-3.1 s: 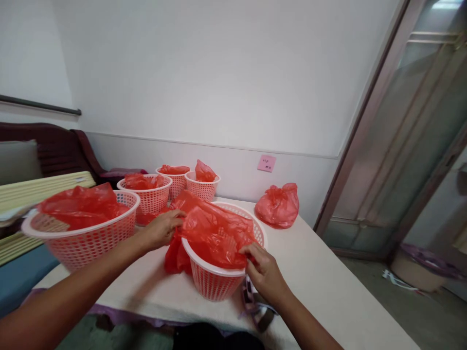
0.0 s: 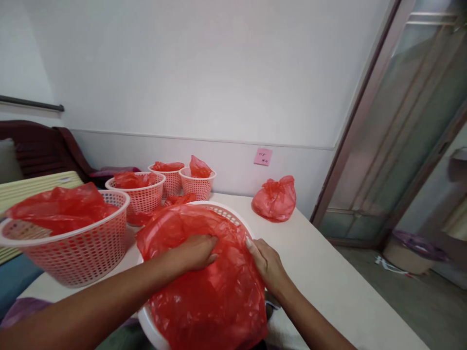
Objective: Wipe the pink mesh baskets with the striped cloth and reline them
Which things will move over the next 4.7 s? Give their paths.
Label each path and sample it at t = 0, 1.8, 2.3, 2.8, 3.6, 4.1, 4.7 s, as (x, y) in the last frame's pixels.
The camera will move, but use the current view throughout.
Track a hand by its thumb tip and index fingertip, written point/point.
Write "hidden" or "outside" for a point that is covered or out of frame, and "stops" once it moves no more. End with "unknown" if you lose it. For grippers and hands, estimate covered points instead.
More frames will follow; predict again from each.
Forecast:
pink mesh basket: (201, 277) (191, 276) (190, 273) (189, 272) (185, 277) (194, 283) (193, 282)
red plastic liner bag: (204, 280) (195, 286) (191, 285) (192, 283) (191, 277) (204, 278) (204, 277)
right hand: (248, 240)/(251, 259) (240, 252)/(242, 267) (237, 258)/(240, 272) (239, 254)/(242, 269) (239, 254)/(241, 268) (238, 228)/(241, 233) (241, 222)/(245, 231)

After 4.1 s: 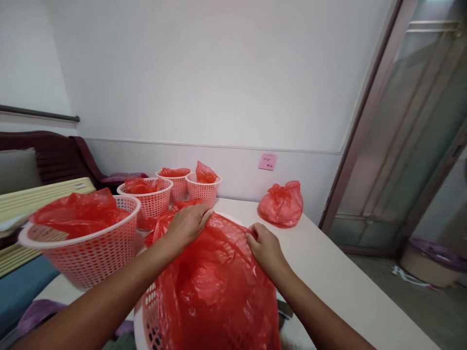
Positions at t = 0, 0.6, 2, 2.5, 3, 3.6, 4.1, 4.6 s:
pink mesh basket: (206, 287) (205, 286) (215, 285) (219, 282) (222, 279) (221, 279) (220, 277) (222, 259)
red plastic liner bag: (215, 282) (215, 281) (224, 277) (222, 278) (225, 274) (224, 263) (222, 260) (222, 250)
left hand: (212, 211)/(206, 220) (212, 207)/(203, 214) (188, 218)/(179, 220) unknown
right hand: (247, 233)/(250, 238) (250, 227)/(254, 236) (245, 226)/(246, 232) (248, 226)/(248, 231) (251, 227)/(252, 232) (254, 229)/(258, 235) (256, 230)/(259, 237) (255, 227)/(258, 233)

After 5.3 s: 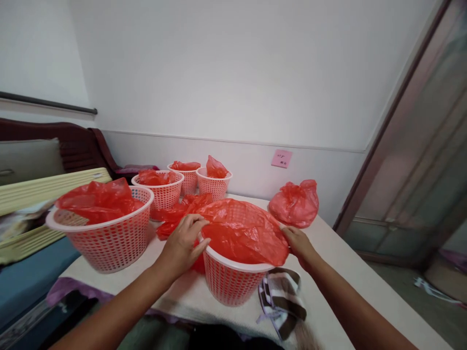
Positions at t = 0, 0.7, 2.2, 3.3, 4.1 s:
red plastic liner bag: (239, 231) (239, 232) (240, 236) (242, 238) (244, 251)
left hand: (206, 238)/(210, 224) (207, 236)/(210, 238) (196, 258)/(198, 258) (222, 274)/(212, 278) (235, 303)/(227, 298)

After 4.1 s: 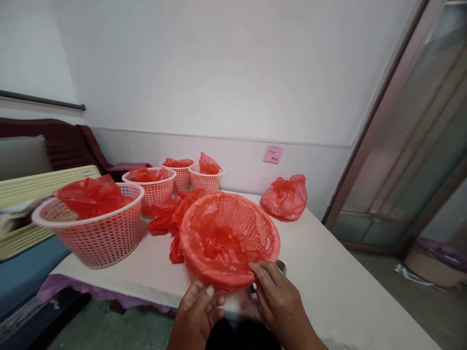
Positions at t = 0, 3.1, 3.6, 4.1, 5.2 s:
pink mesh basket: (229, 243) (240, 279) (240, 280) (244, 273) (235, 245)
red plastic liner bag: (228, 240) (238, 275) (237, 278) (242, 270) (234, 228)
right hand: (263, 281)/(249, 266) (263, 232)/(253, 217) (266, 225)/(258, 217) (274, 222)/(283, 230) (274, 221)/(269, 217)

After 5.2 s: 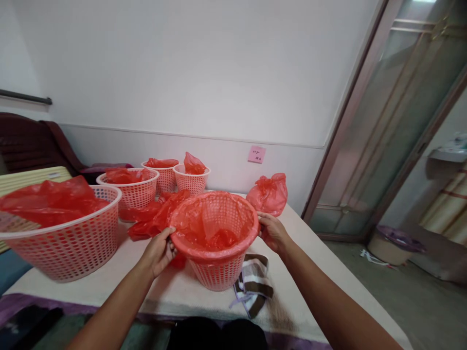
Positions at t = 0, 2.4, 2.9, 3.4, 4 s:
pink mesh basket: (217, 243) (211, 252) (217, 255) (267, 213) (307, 226)
red plastic liner bag: (215, 227) (207, 248) (205, 255) (258, 211) (311, 211)
left hand: (177, 229)/(173, 233) (183, 277)/(186, 277) unknown

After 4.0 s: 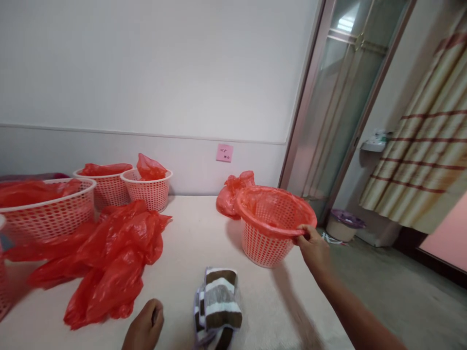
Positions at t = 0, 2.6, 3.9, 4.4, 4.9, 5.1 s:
pink mesh basket: (272, 228) (248, 205) stops
red plastic liner bag: (276, 210) (249, 190) stops
left hand: (163, 309)/(160, 318) (164, 310)/(163, 318) (161, 319)/(168, 312) (156, 326)/(162, 320) (109, 297)/(114, 296) (92, 295)/(86, 288)
right hand: (297, 232)/(295, 230) (243, 240)/(245, 232) (229, 291)/(228, 288) (228, 290)/(229, 286) unknown

